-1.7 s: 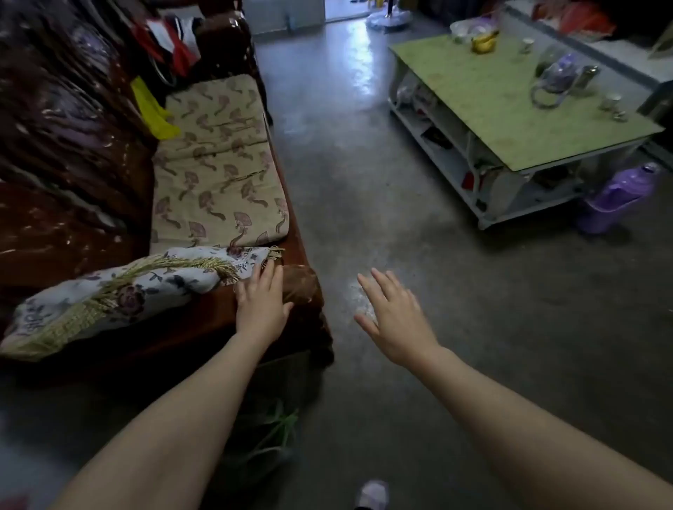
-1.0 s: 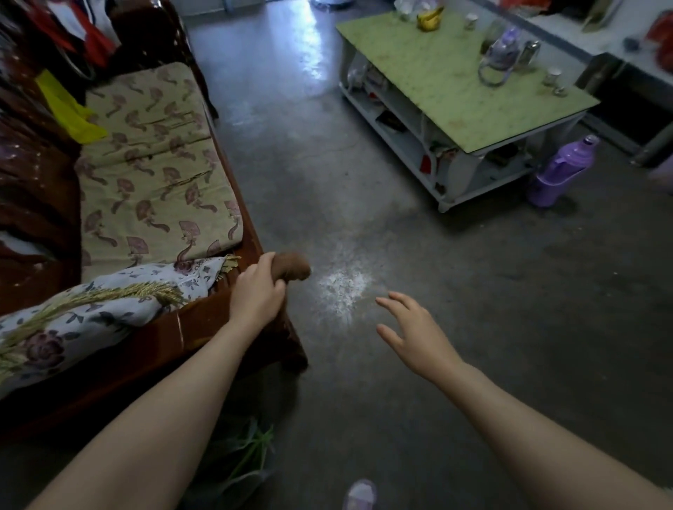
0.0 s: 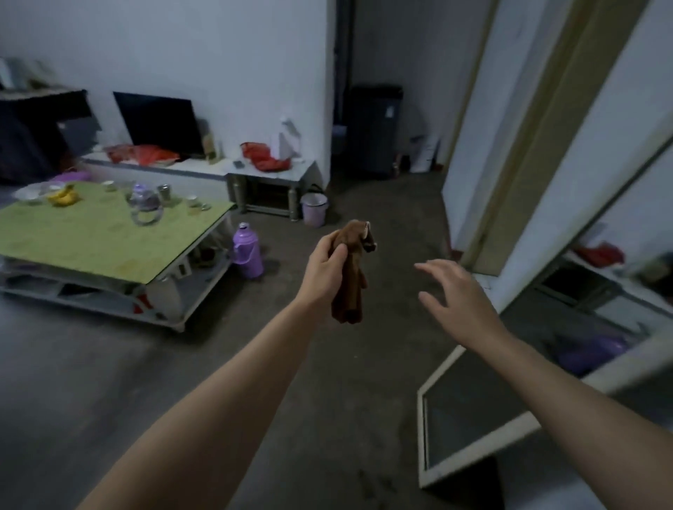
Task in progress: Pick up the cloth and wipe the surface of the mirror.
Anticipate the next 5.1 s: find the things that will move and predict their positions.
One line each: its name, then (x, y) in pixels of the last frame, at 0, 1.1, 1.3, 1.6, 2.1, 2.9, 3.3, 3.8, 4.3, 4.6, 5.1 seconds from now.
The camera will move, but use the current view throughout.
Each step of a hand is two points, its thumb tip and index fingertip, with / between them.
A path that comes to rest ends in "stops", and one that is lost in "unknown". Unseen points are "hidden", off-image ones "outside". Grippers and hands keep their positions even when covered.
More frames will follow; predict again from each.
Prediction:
brown cloth: (351, 268) outside outside outside outside outside outside outside outside outside outside
left hand: (343, 248)/(346, 235) outside outside outside outside outside outside outside outside outside outside
right hand: (419, 291)/(415, 263) outside outside outside outside outside outside outside outside outside outside

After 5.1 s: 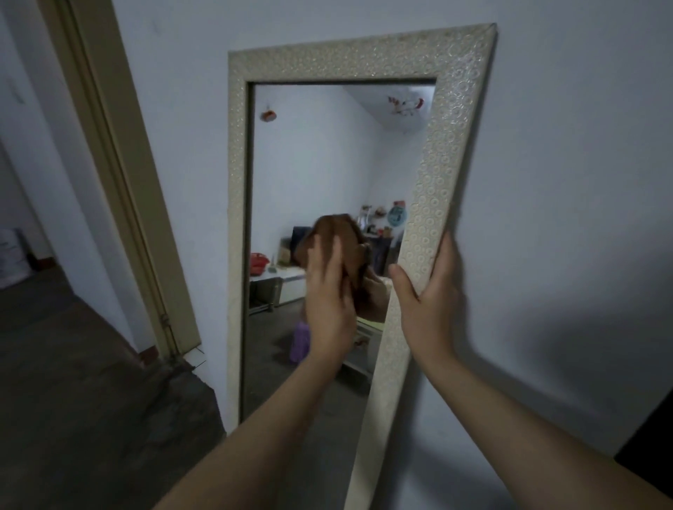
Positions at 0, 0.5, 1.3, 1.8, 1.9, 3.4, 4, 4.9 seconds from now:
brown cloth: (331, 252) (285, 232) (361, 293) (304, 303) (336, 313) (347, 348) (312, 370) (275, 369)
left hand: (339, 279)/(337, 230) (288, 252)/(288, 213) (378, 312)/(373, 275) (315, 314)/(304, 279) (345, 327)/(337, 287) (354, 370)/(360, 331) (324, 372)/(315, 346) (284, 370)/(275, 347)
right hand: (393, 264)/(439, 226) (394, 265)/(422, 243) (395, 280)/(396, 282) (396, 283)/(398, 297) (391, 294)/(388, 295) (376, 374)/(368, 376) (370, 398)/(398, 371) (370, 413)/(400, 395)

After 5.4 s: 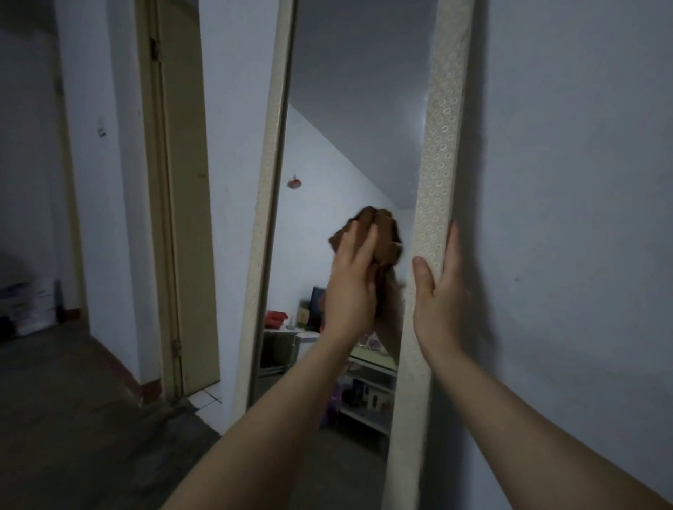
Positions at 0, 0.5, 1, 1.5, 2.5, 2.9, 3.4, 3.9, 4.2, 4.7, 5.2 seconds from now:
brown cloth: (366, 244) (376, 270) (285, 271) (373, 315) (361, 328) (274, 329) (354, 389) (297, 357) (272, 387) (360, 429) (296, 440)
left hand: (368, 260)/(373, 220) (393, 284)/(391, 240) (289, 280)/(286, 247) (390, 333)/(387, 290) (366, 346)/(369, 307) (276, 343)/(276, 309) (372, 407)/(363, 363) (295, 372)/(297, 331) (275, 392)/(264, 362) (378, 451)/(375, 408) (305, 447)/(289, 412)
right hand: (419, 255)/(455, 222) (419, 262)/(454, 227) (417, 270)/(454, 236) (413, 305)/(449, 275) (401, 337)/(422, 325) (403, 336)/(424, 322) (399, 350)/(429, 332) (391, 368)/(409, 362) (392, 366)/(414, 359) (381, 414)/(403, 404) (383, 423)/(400, 412)

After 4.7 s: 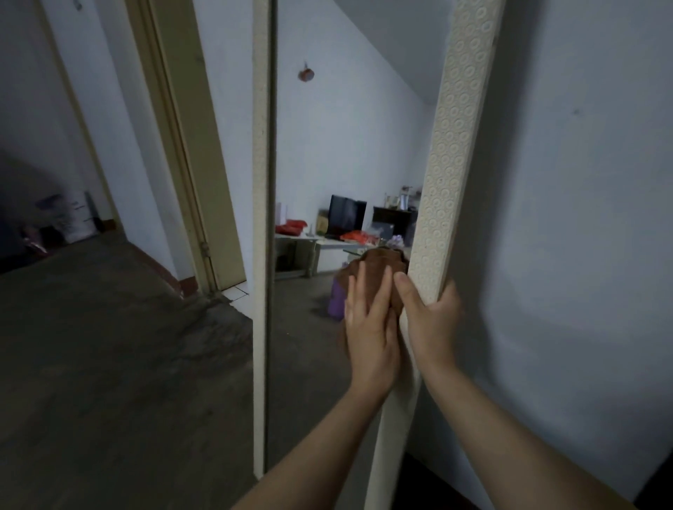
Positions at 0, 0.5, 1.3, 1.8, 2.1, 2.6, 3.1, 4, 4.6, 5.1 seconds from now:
brown cloth: (373, 284) (312, 302) (283, 285) (356, 350) (346, 337) (283, 340) (354, 386) (303, 392) (327, 404) (275, 379)
left hand: (391, 304)/(389, 264) (321, 309)/(304, 278) (284, 300)/(279, 265) (374, 369)/(365, 331) (353, 358)/(348, 316) (292, 351)/(277, 323) (374, 404)/(367, 365) (311, 402)/(294, 373) (337, 421)/(330, 384) (281, 391)/(272, 367)
right hand: (396, 271)/(420, 264) (397, 279)/(416, 272) (392, 304)/(408, 304) (394, 309)/(410, 307) (384, 346)/(399, 345) (386, 346)/(397, 345) (375, 358)/(396, 350) (381, 370)/(392, 375) (372, 414)/(381, 410) (376, 415)/(378, 424)

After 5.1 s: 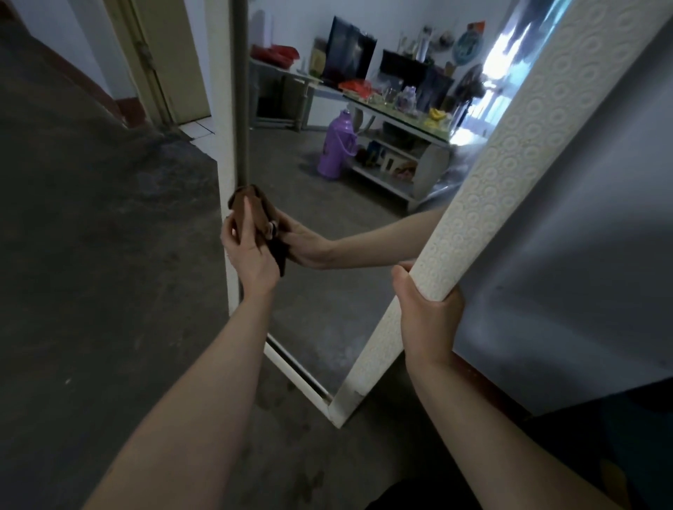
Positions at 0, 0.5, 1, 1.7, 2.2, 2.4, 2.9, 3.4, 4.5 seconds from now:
brown cloth: (250, 219) (324, 317) (299, 273) (276, 242) (273, 297) (300, 337) (307, 304) (250, 280) (316, 352)
left hand: (258, 234)/(246, 203) (340, 329)/(335, 294) (313, 284)/(290, 251) (285, 256)/(269, 223) (279, 301)/(260, 280) (312, 339)/(291, 314) (320, 318)/(310, 283) (255, 289)/(242, 270) (308, 340)/(302, 330)
right hand: (398, 269)/(399, 280) (381, 292)/(389, 283) (381, 297)/(389, 296) (379, 306)/(385, 315) (379, 305)/(388, 312) (380, 305)/(386, 316) (363, 331)/(373, 324) (364, 329)/(371, 329) (358, 326)/(375, 312)

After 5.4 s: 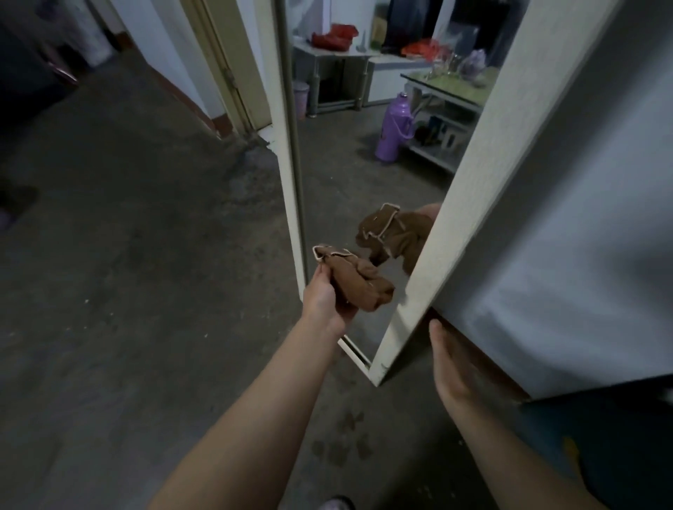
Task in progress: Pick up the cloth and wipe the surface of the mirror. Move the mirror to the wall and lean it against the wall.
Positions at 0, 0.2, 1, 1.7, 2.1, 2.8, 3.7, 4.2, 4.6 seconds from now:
brown cloth: (354, 279) (342, 251) hidden hidden hidden hidden hidden hidden hidden
left hand: (327, 264)/(352, 260) (306, 221)/(341, 222) unknown
right hand: (434, 317)/(432, 319) (412, 302)/(392, 324) unknown

